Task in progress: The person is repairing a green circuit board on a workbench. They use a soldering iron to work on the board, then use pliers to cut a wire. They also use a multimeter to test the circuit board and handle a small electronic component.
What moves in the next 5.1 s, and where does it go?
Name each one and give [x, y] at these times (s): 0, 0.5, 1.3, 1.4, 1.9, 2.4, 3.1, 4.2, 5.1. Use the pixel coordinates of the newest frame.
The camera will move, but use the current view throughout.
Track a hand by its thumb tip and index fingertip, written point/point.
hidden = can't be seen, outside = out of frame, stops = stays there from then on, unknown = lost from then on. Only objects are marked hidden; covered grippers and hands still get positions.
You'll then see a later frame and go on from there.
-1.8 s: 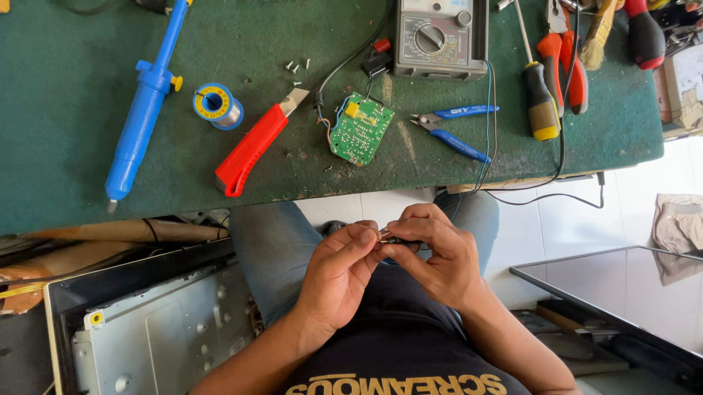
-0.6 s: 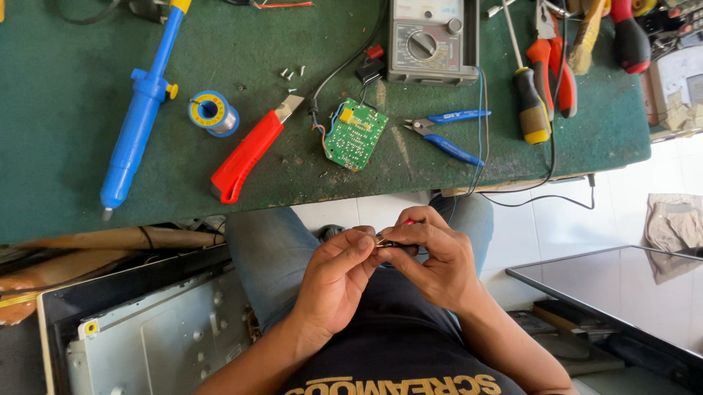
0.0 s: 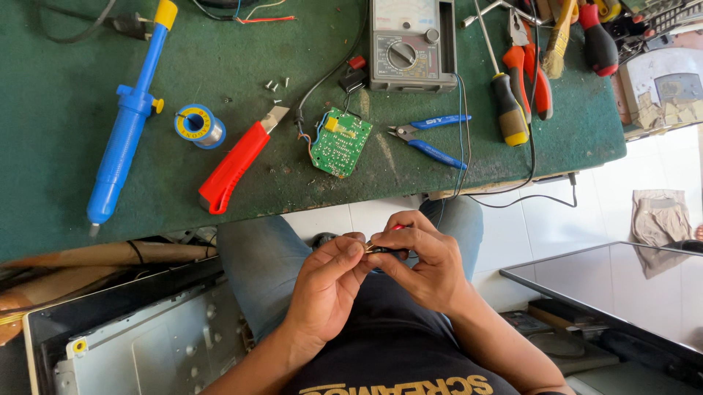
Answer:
red multimeter probe: [398, 228] [378, 236] [395, 226] [396, 226] [397, 228] [379, 236] [394, 229] [398, 227] [400, 227]

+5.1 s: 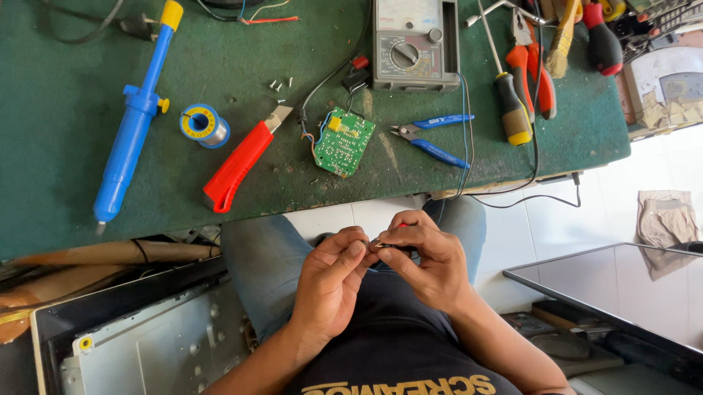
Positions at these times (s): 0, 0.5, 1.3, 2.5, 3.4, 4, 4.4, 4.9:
left hand: [359, 246]/[363, 236] [358, 245]/[364, 236] [358, 245]/[364, 236] [368, 256]/[367, 247] stops

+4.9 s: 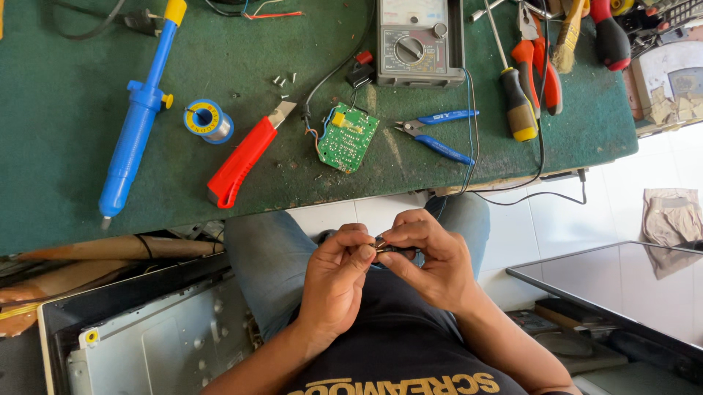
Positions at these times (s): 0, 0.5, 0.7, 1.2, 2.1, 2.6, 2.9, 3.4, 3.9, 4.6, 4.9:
black multimeter probe: [401, 249] [402, 249] [403, 249] [402, 247] [401, 249] [400, 248] [401, 250] [410, 245] [411, 245] [420, 244] [427, 243]
red multimeter probe: [399, 228] [403, 226] [406, 225] [392, 230] [394, 231] [395, 231] [396, 232] [389, 240] [394, 239] [404, 238] [410, 240]
left hand: [371, 252]/[369, 242] [373, 254]/[371, 244] [373, 253]/[371, 243] [362, 243]/[368, 240] [365, 246]/[364, 251] [364, 245]/[365, 247] [365, 246]/[364, 252] [275, 179]/[272, 177] [269, 165]/[269, 169] [204, 100]/[222, 99] [214, 89]/[227, 97]
right hand: [383, 257]/[388, 236] [382, 256]/[387, 238] [382, 256]/[387, 238] [387, 252]/[388, 233] [380, 253]/[382, 237] [380, 253]/[383, 237] [381, 255]/[382, 237] [392, 251]/[393, 233] [393, 250]/[394, 233] [402, 250]/[403, 233] [407, 247]/[409, 231]

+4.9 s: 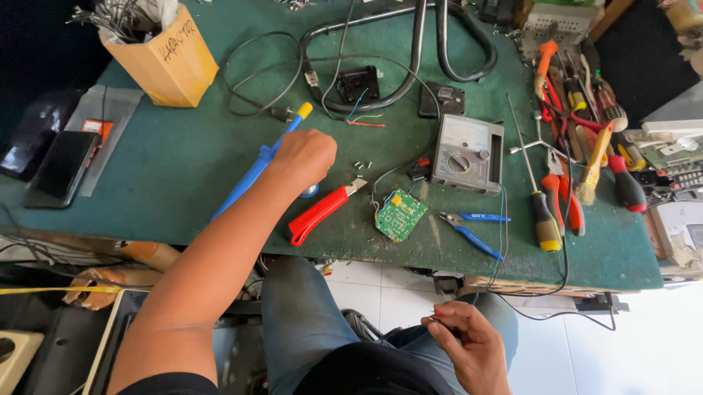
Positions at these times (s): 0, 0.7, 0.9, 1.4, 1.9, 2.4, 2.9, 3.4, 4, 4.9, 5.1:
black multimeter probe: [451, 328] [450, 332] [447, 337] [442, 336] [433, 338] [427, 331] [466, 282] [434, 238] [426, 242] stops
red multimeter probe: [437, 316] [437, 317] [431, 319] [424, 321] [418, 319] [395, 307] [384, 281] stops
left hand: [308, 166]/[315, 173] [319, 163]/[318, 164] [305, 149]/[314, 154] [311, 148]/[317, 148] [327, 147]/[333, 147] [401, 252]/[384, 190] [390, 246]/[385, 198] [389, 253]/[385, 206] stops
right hand: [432, 327]/[437, 313] [430, 330]/[436, 314] [426, 335]/[431, 319] [419, 334]/[419, 318] [411, 339]/[414, 316] [415, 330]/[405, 322] [459, 289]/[458, 276] [406, 235]/[406, 235] [403, 239]/[400, 239] stops

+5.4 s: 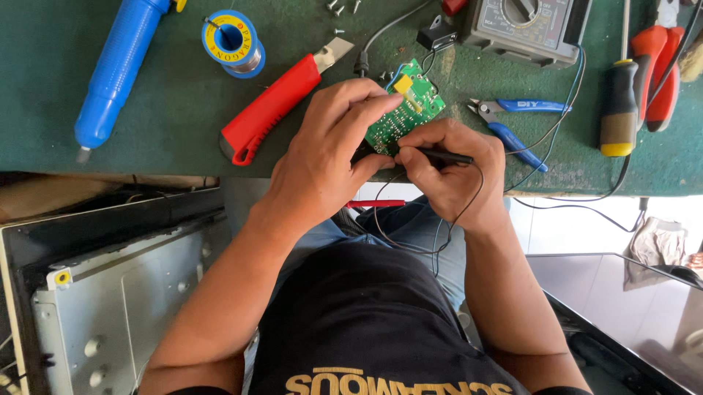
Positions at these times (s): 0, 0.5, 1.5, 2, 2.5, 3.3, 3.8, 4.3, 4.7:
green circuit board: [404, 109] [402, 111] [415, 101] [415, 101] [416, 101] [416, 104] [416, 103] [416, 104] [391, 87]
black multimeter probe: [445, 156] [443, 160] [479, 156] [473, 156] [469, 156] [470, 160] [475, 162] [468, 163] [507, 132]
left hand: [388, 156]/[397, 97] [390, 154]/[397, 97] [387, 137]/[394, 103] [388, 137]/[395, 105] [387, 137]/[396, 106] [386, 138]/[394, 106] [385, 139]/[394, 107] [384, 138]/[394, 106] [360, 118]/[365, 91]
right hand: [408, 150]/[405, 147] [406, 151]/[404, 149] [440, 146]/[435, 146] [433, 148]/[433, 149] [432, 150]/[430, 150] [436, 153]/[432, 153] [440, 156]/[436, 157] [436, 155]/[432, 156] [488, 109]/[484, 87]

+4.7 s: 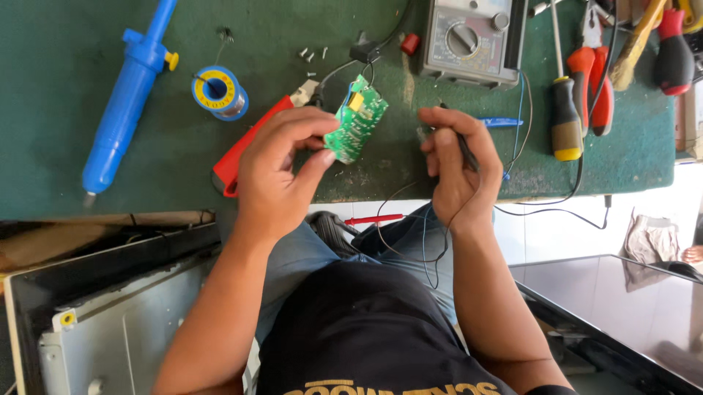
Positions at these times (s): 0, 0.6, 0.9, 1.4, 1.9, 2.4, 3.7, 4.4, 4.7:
green circuit board: [356, 120] [330, 123] [302, 97] [324, 111] [362, 140] [368, 136] [354, 138] [352, 136] [372, 135]
black multimeter probe: [465, 148] [448, 150] [376, 139] [446, 148] [449, 155] [447, 160] hidden hidden hidden
left hand: [335, 146]/[336, 124] [286, 145]/[270, 131] [270, 139]/[237, 115] [291, 142]/[255, 109] [332, 146]/[323, 110] [329, 144]/[309, 98] [322, 145]/[315, 108] [322, 130]/[320, 117] [335, 132]/[335, 116]
right hand: [446, 130]/[441, 112] [429, 136]/[422, 118] [360, 174]/[360, 141] [421, 134]/[428, 109] [418, 137]/[428, 127] [409, 150]/[430, 137] unknown

